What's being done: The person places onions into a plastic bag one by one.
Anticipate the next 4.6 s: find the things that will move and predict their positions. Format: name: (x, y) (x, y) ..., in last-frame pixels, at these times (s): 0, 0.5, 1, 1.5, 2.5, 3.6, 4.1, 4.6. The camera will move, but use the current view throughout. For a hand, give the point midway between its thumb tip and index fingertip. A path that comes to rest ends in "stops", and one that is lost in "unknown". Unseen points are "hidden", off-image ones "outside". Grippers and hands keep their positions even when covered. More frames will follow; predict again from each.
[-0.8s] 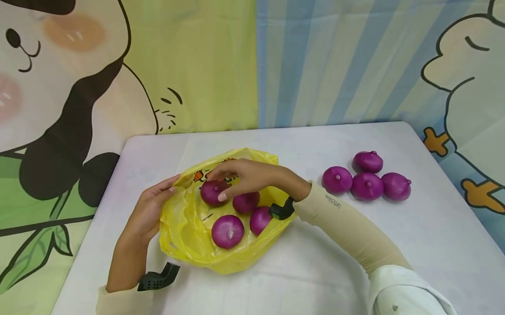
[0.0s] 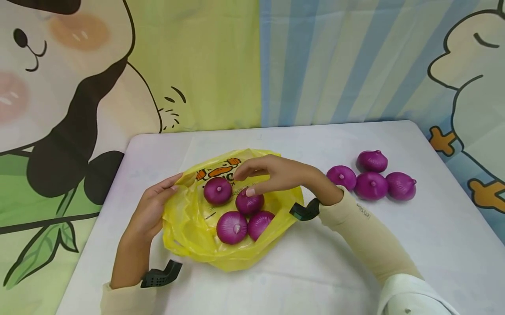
purple onion: (341, 179) (341, 179) (341, 179) (341, 179) (333, 181) (329, 168) (316, 158) (304, 150)
right hand: (239, 187) (277, 168) (306, 159) (338, 160) (320, 178) (318, 162) (306, 149) (291, 143)

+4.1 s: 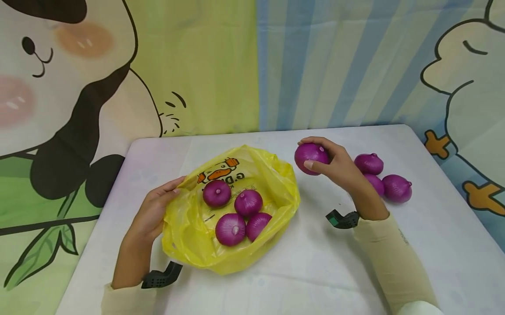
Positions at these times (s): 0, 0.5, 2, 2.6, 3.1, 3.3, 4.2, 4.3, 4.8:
purple onion: (311, 158) (299, 150) (220, 187) (232, 176) (235, 178) (237, 179) (242, 181) stops
right hand: (302, 151) (288, 145) (206, 190) (220, 178) (222, 182) (224, 181) (236, 170) (239, 168) (262, 157)

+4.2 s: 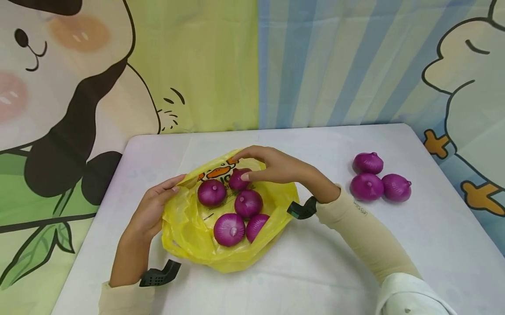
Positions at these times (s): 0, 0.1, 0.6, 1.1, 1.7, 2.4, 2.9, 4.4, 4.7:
purple onion: (366, 186) (366, 186) (366, 186) (366, 186) (366, 186) (366, 186) (364, 187) (355, 174) (349, 167)
right hand: (235, 169) (239, 167) (262, 156) (290, 159) (325, 164) (364, 175) (356, 181) (348, 172) (342, 165)

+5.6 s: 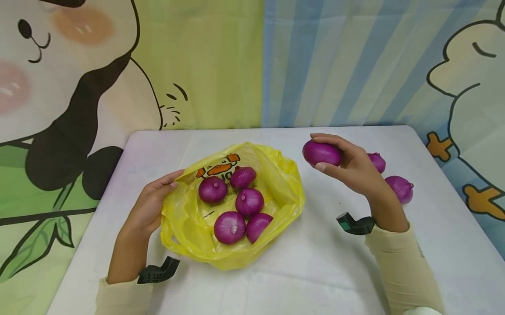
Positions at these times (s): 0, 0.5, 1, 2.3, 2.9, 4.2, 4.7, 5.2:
purple onion: (322, 153) (297, 143) (270, 149) (207, 196) (208, 218) stops
right hand: (315, 152) (290, 145) (261, 151) (194, 204) (197, 201) (253, 167) (290, 165) (326, 156)

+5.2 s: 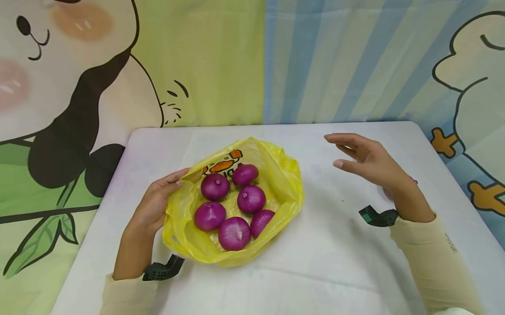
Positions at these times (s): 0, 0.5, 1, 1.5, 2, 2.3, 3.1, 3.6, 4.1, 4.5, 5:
purple onion: (399, 187) (399, 187) (399, 187) (400, 186) (400, 182) (395, 176) (374, 156) (361, 147) (331, 142) (309, 143) (274, 149)
right hand: (329, 154) (371, 155) (406, 161) (394, 173) (391, 173) (388, 168) (366, 149) (350, 139) (322, 136) (300, 140) (263, 150)

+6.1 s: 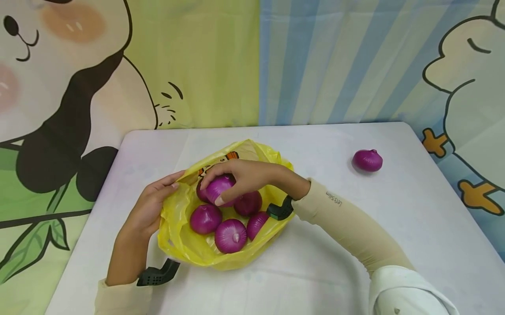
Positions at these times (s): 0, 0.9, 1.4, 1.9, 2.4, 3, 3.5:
purple onion: (221, 190) (234, 204) stops
right hand: (207, 197) (217, 193) (229, 180) (240, 174) (273, 163) (309, 160) (340, 153)

